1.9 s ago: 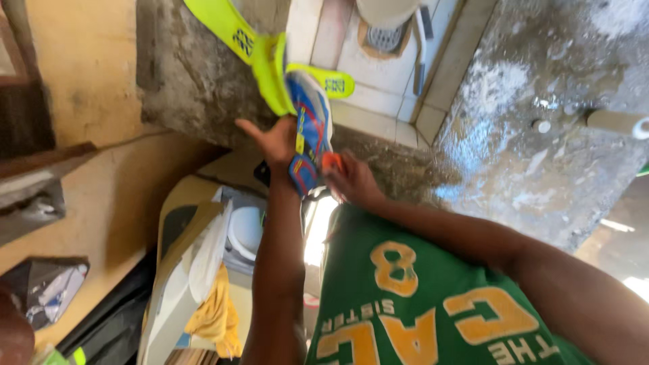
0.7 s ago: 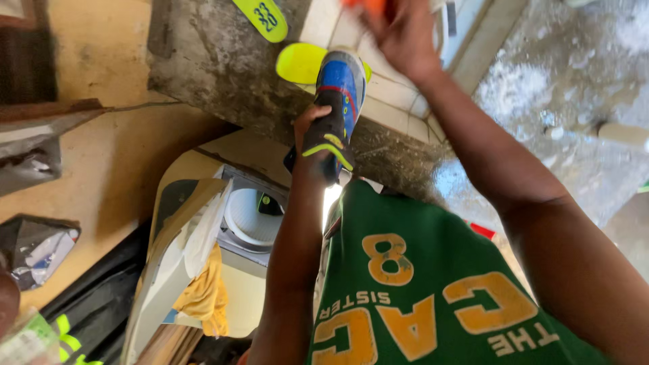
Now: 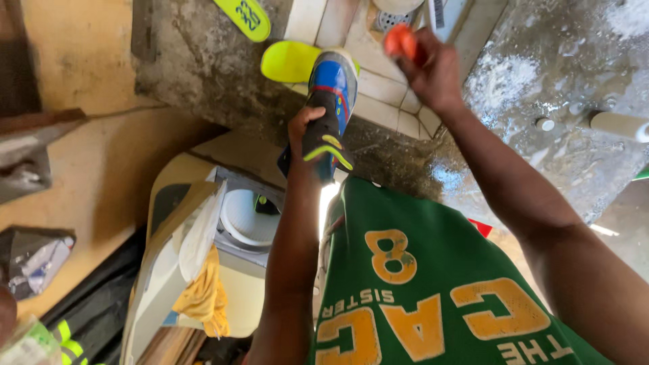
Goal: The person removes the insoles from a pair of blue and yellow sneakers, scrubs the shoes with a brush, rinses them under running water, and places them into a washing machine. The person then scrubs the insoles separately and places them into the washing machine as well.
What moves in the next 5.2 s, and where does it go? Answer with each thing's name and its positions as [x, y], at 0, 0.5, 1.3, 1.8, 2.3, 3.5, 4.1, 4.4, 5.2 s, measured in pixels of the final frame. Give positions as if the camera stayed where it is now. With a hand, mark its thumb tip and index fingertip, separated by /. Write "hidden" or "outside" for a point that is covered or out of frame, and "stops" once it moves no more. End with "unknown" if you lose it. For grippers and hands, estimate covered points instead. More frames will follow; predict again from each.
blue and yellow high-top sneaker: [327, 112] [355, 105] [405, 121] [293, 119] [302, 144] [305, 135] [304, 128] [315, 96] [270, 62]
orange scrub brush: [402, 43] [394, 41] [492, 37] [412, 38] [367, 38] [348, 107] [351, 113] [337, 86] [289, 56]
left hand: [321, 111]/[320, 120] [353, 117]/[363, 104] [374, 138]/[401, 106] [342, 138]/[321, 106] [343, 140]/[336, 117] [331, 115]/[349, 105] [314, 99]/[347, 104] [294, 79]/[348, 91] [200, 61]/[259, 31]
right hand: [391, 60]/[401, 47] [368, 85]/[385, 56] [446, 121]/[470, 49] unknown

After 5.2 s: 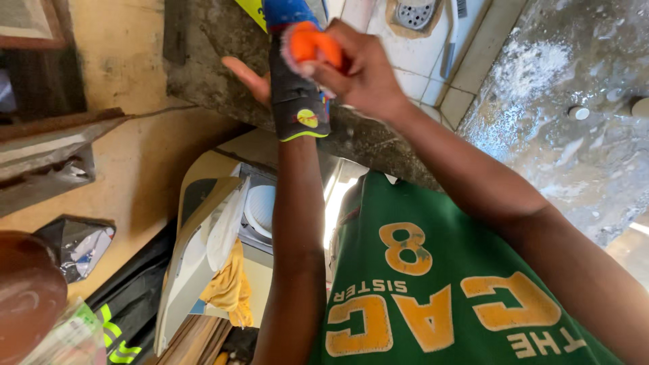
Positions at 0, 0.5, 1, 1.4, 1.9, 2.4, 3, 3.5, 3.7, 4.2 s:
blue and yellow high-top sneaker: [292, 56] [286, 62] [285, 67] [264, 75] [295, 102] [323, 118] [324, 124] [328, 113] [342, 121] [344, 121]
orange scrub brush: [310, 48] [311, 27] [312, 53] [311, 72] [331, 57] [351, 41] [338, 66] [343, 33] [326, 85] [379, 55]
left hand: [226, 58]/[281, 25] [217, 68]/[262, 72] [216, 90]/[257, 98] [210, 110]/[249, 101] [331, 110]/[333, 102] [354, 167]/[344, 144] [345, 176]/[341, 151] [335, 137]/[307, 103] [343, 145]/[318, 107] [316, 121]/[321, 108]
right hand: [309, 78]/[318, 69] [308, 58]/[316, 49] [310, 77]/[320, 59] [320, 89]/[329, 88] unknown

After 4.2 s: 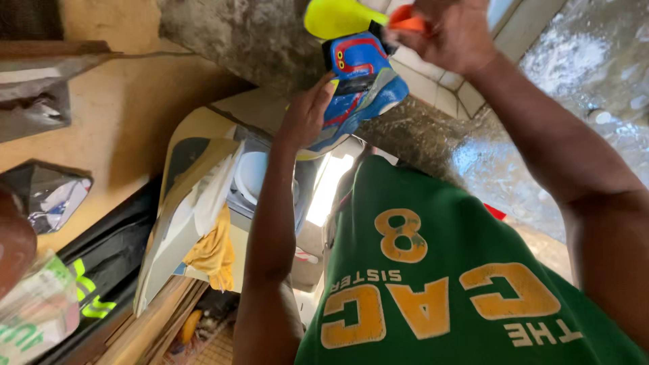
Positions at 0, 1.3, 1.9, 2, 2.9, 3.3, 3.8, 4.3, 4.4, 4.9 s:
blue and yellow high-top sneaker: [355, 93] [369, 85] [367, 96] [370, 96] [386, 85] [401, 96] [328, 109] [356, 87] [371, 94] [372, 81]
orange scrub brush: [409, 22] hidden [416, 58] [445, 32] outside [334, 87] [374, 37] outside [372, 59] [423, 25]
left hand: [326, 88]/[331, 75] [367, 74]/[360, 51] [358, 84]/[363, 70] [362, 78]/[364, 65] [373, 102]/[375, 64] [367, 126]/[347, 104] [304, 111]/[297, 105] [316, 48]/[317, 71] [331, 34]/[331, 58] [348, 25]/[343, 48]
right hand: [388, 47]/[389, 36] [392, 0]/outside [412, 78]/[416, 59] [429, 45]/[439, 34] [409, 41]/[422, 12] [350, 134]/[347, 112] unknown

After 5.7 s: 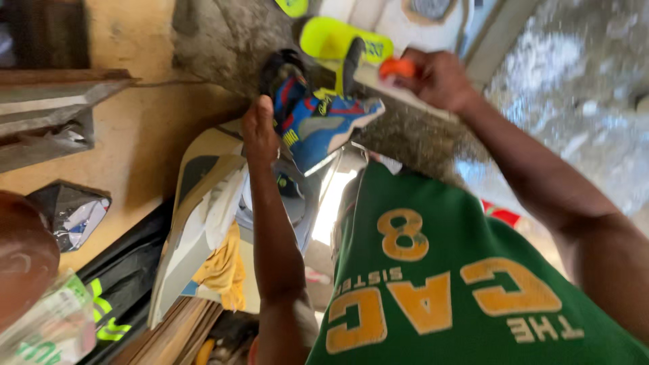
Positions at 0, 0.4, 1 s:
blue and yellow high-top sneaker: [316, 122] [320, 124] [337, 122]
orange scrub brush: [399, 70] [472, 137] [499, 150]
left hand: [269, 105]/[261, 93] [296, 109]/[274, 105] [279, 83]/[292, 82]
right hand: [393, 82]/[395, 68] [476, 144]/[488, 130] [624, 106]/outside

